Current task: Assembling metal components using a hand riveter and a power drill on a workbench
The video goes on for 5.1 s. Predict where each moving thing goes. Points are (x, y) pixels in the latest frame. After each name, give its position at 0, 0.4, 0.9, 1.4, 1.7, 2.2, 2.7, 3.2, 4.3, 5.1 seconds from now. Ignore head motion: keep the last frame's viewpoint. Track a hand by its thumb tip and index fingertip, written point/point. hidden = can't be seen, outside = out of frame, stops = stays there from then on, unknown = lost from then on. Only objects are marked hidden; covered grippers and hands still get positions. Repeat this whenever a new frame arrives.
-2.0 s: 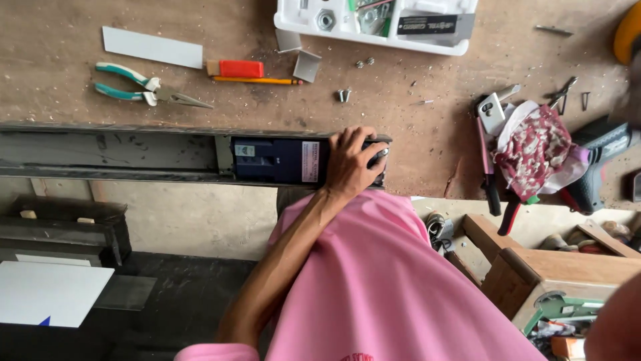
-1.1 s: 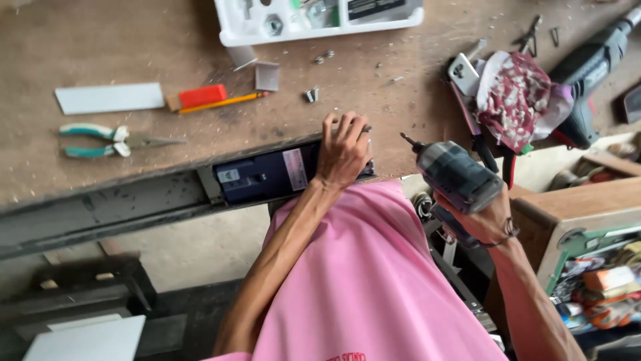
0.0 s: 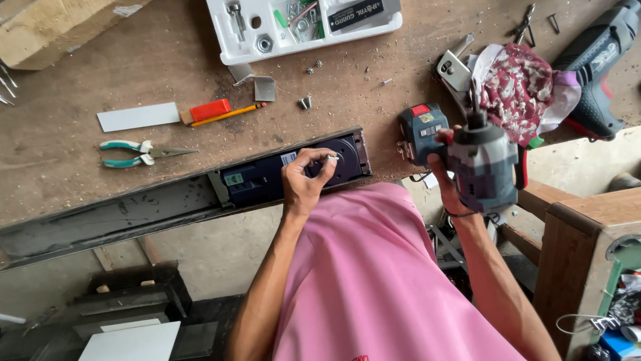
cordless impact driver: (473, 160) (463, 159) (463, 159) (463, 159) (463, 159) (463, 159) (463, 164) (442, 179) (375, 166) (373, 163)
silver screw: (333, 158) (304, 173) (290, 183) (299, 184) (324, 166) (352, 152) (358, 144) hidden hidden hidden
left hand: (335, 159)/(333, 155) (307, 174)/(305, 171) (292, 183)/(290, 182) (301, 182)/(300, 181) (327, 167)/(326, 166) (356, 154)/(352, 151) (357, 142)/(356, 141) (357, 147)/(355, 144) (320, 150)/(316, 136) (311, 151)/(310, 136)
right hand: (433, 154)/(456, 127) (434, 178)/(438, 185) (356, 146)/(354, 138) (351, 145)/(357, 141) (363, 111)/(360, 100) (425, 178)/(444, 167) (425, 162)/(437, 127) (442, 195)/(452, 173) (397, 197)/(380, 141) (395, 190)/(383, 143)

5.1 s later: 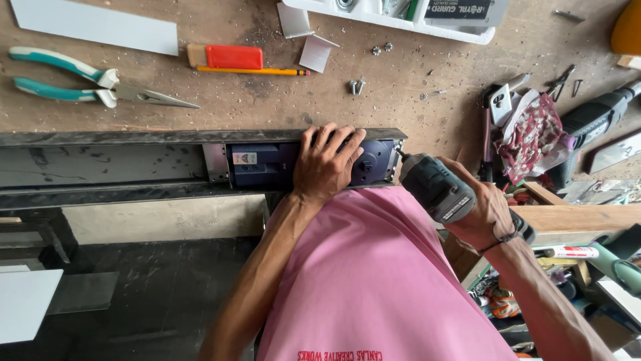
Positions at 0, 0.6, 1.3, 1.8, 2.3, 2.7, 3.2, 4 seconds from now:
cordless impact driver: (441, 191) (439, 190) (438, 189) (436, 187) (438, 194) (480, 221) (510, 197) (528, 204)
silver screw: hidden hidden hidden hidden hidden hidden (423, 94) (333, 135)
left hand: (360, 149)/(364, 131) (360, 148)/(364, 131) (361, 148)/(364, 131) (360, 148)/(363, 132) (362, 148)/(365, 131) (368, 149)/(369, 133) (417, 102)/(427, 91) (334, 130)/(332, 122)
right hand: (438, 213)/(438, 163) (437, 218)/(436, 165) (437, 211)/(435, 162) (433, 206)/(433, 158) (434, 206)/(432, 157) (454, 237)/(459, 171) (480, 180)/(469, 151) (418, 169)/(418, 168)

